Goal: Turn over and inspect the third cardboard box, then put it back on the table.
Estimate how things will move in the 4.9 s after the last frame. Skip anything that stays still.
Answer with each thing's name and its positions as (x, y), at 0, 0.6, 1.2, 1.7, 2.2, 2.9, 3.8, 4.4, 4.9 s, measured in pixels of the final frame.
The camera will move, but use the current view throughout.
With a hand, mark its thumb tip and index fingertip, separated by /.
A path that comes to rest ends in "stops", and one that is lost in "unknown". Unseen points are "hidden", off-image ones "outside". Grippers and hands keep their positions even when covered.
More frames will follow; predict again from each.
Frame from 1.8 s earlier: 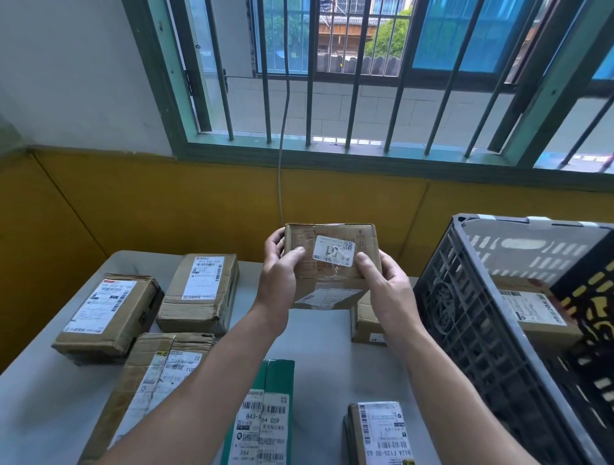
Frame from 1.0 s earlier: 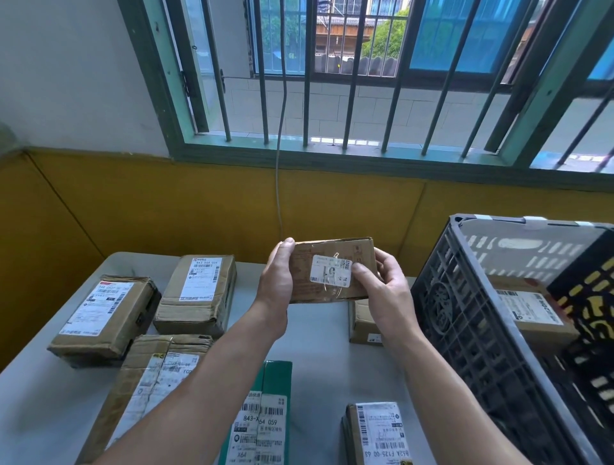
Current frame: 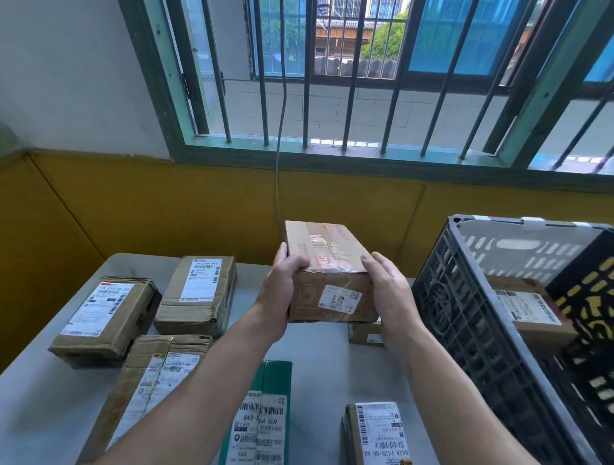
cardboard box with red and orange print: (330, 273) (330, 267) (333, 274) (332, 275) (335, 279) (335, 293) (333, 303) (333, 305) (332, 308)
left hand: (310, 253)/(311, 243) (318, 266)/(305, 241) (311, 264)/(295, 247) (312, 257)/(292, 242) (310, 251)/(293, 241) (311, 248)/(292, 246) (296, 234)/(304, 245) (291, 235)/(317, 248) (309, 246)/(286, 241)
right hand: (364, 256)/(366, 247) (351, 266)/(365, 256) (352, 271)/(365, 256) (349, 272)/(365, 258) (351, 265)/(367, 252) (367, 251)/(371, 250) (377, 238)/(371, 252) (376, 240)/(371, 245) (368, 240)/(375, 240)

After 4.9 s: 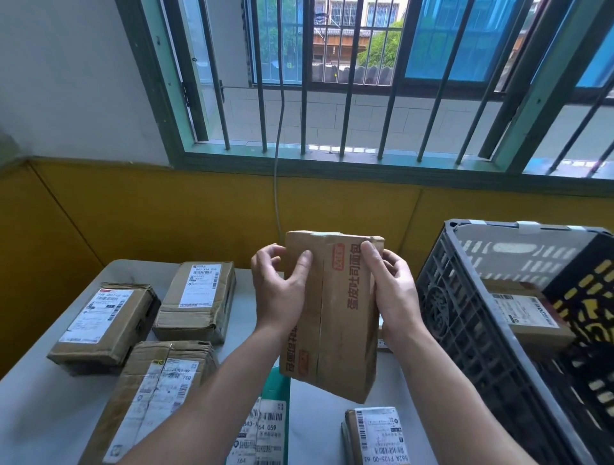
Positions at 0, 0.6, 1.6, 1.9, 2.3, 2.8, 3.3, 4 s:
cardboard box with red and orange print: (330, 313) (332, 304) (332, 279) (332, 276) (332, 279) (332, 283) (338, 281) (332, 269)
left hand: (307, 251)/(284, 247) (338, 261)/(292, 232) (317, 257)/(303, 250) (319, 260)/(306, 244) (321, 269)/(314, 249) (328, 267)/(315, 244) (342, 272)/(315, 241) (327, 259)/(308, 239)
right hand: (365, 246)/(372, 245) (358, 260)/(367, 247) (347, 270)/(350, 249) (347, 269)/(348, 251) (350, 265)/(352, 250) (349, 261)/(353, 247) (354, 254)/(358, 238) (344, 259)/(350, 235)

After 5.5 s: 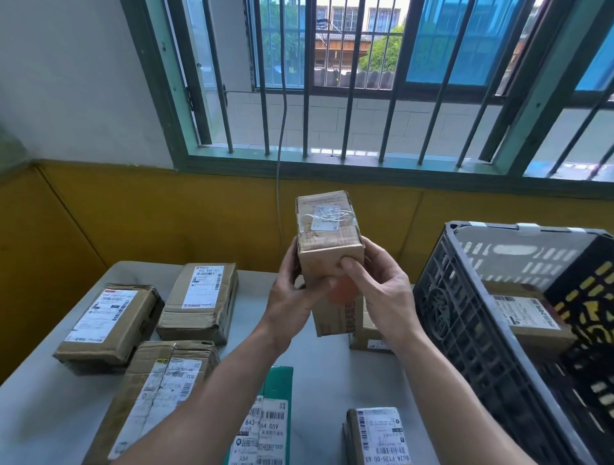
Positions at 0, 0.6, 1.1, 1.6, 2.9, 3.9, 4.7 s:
cardboard box with red and orange print: (330, 260) (329, 274) (329, 264) (328, 262) (325, 262) (316, 289) (316, 309)
left hand: (336, 277)/(310, 235) (325, 270)/(307, 238) (320, 266)/(307, 244) (322, 273)/(311, 246) (298, 266)/(296, 245) (293, 305)/(293, 289) (289, 324)/(289, 305)
right hand: (344, 260)/(354, 233) (341, 272)/(354, 235) (343, 275)/(355, 237) (342, 268)/(352, 235) (358, 263)/(357, 273) (335, 307)/(340, 291) (333, 320)/(344, 305)

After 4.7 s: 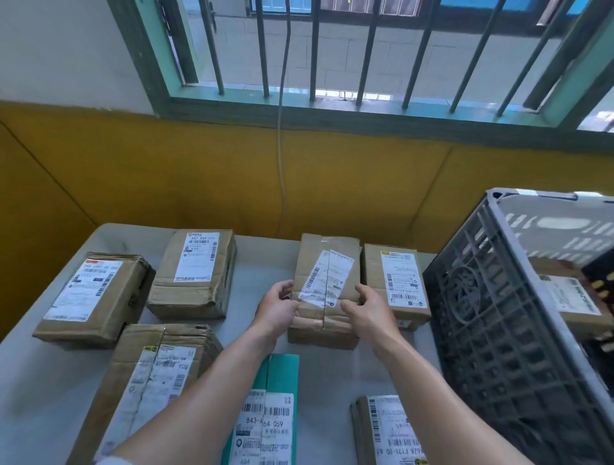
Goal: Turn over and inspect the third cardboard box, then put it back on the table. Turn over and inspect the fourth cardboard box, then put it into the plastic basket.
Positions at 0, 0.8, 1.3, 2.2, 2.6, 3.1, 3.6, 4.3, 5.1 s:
cardboard box with red and orange print: (325, 290) (305, 306) stops
plain cardboard box with white shipping label: (194, 273) (194, 273) (187, 273) (238, 224) (288, 216) (283, 224) (283, 234) (281, 257) (270, 258)
left hand: (294, 303)/(294, 281) (235, 276)/(238, 269) (161, 274)/(149, 266) (207, 247)/(193, 225) (246, 244)/(242, 223) (245, 234)/(247, 224) (240, 228)/(249, 221) (241, 233)/(250, 223) (217, 213)/(237, 212)
right hand: (344, 301)/(356, 281) (282, 288)/(289, 271) (194, 289)/(215, 274) (257, 262)/(266, 246) (304, 258)/(319, 229) (295, 260)/(313, 235) (295, 251)/(314, 227) (298, 238)/(310, 221) (282, 231)/(298, 216)

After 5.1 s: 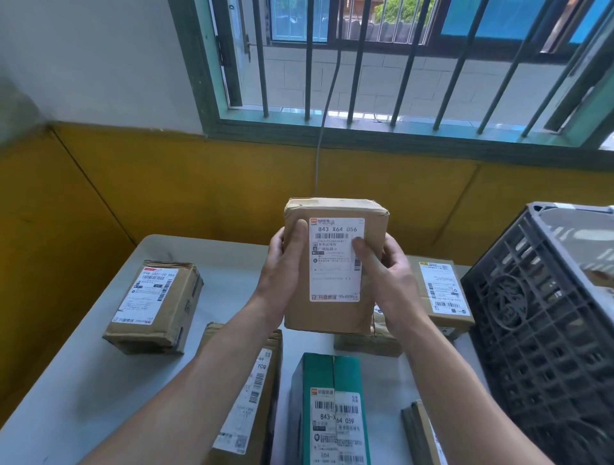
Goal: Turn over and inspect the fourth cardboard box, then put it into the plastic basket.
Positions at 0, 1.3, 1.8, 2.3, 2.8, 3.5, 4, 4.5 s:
plain cardboard box with white shipping label: (334, 265) (334, 256) (335, 252) (336, 256) (334, 251) (334, 252) (336, 256) (338, 266)
left hand: (301, 221)/(306, 222) (298, 233)/(296, 218) (302, 229)/(298, 223) (299, 223)/(311, 230) (301, 231)/(296, 219) (316, 244)/(300, 225) (314, 251)/(296, 226) (308, 239)/(295, 232)
right hand: (354, 239)/(362, 226) (365, 239)/(364, 225) (367, 238)/(369, 223) (377, 234)/(379, 219) (379, 239)/(375, 226) (369, 249)/(370, 235) (368, 247)/(371, 235) (369, 245)/(378, 237)

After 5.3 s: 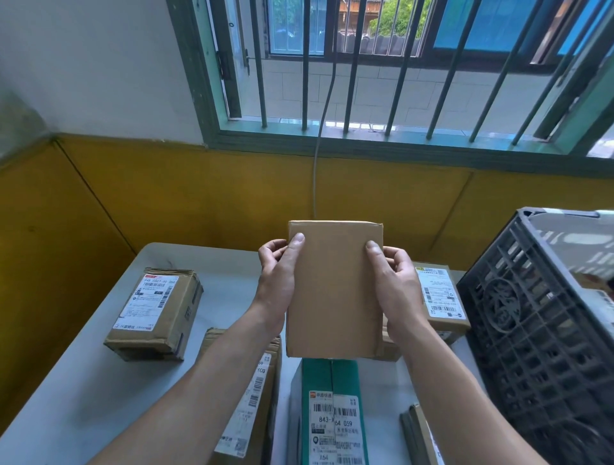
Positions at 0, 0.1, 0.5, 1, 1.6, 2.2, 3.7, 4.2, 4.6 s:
plain cardboard box with white shipping label: (335, 289) (335, 289) (325, 284) (326, 282) (331, 278) (321, 265) (337, 247) (333, 246) (339, 234)
left hand: (298, 234)/(292, 240) (297, 235)/(290, 234) (276, 225)/(289, 234) (285, 233)/(270, 250) (324, 243)/(288, 233) (309, 230)/(284, 228) (346, 267)/(314, 223) (331, 259)/(306, 214) (331, 258)/(312, 221)
right hand: (373, 240)/(372, 248) (373, 242)/(372, 247) (371, 241)/(360, 242) (358, 245)/(361, 241) (353, 250)/(359, 241) (346, 265)/(350, 235) (344, 251)/(355, 230) (343, 255)/(353, 221) (347, 256)/(359, 226)

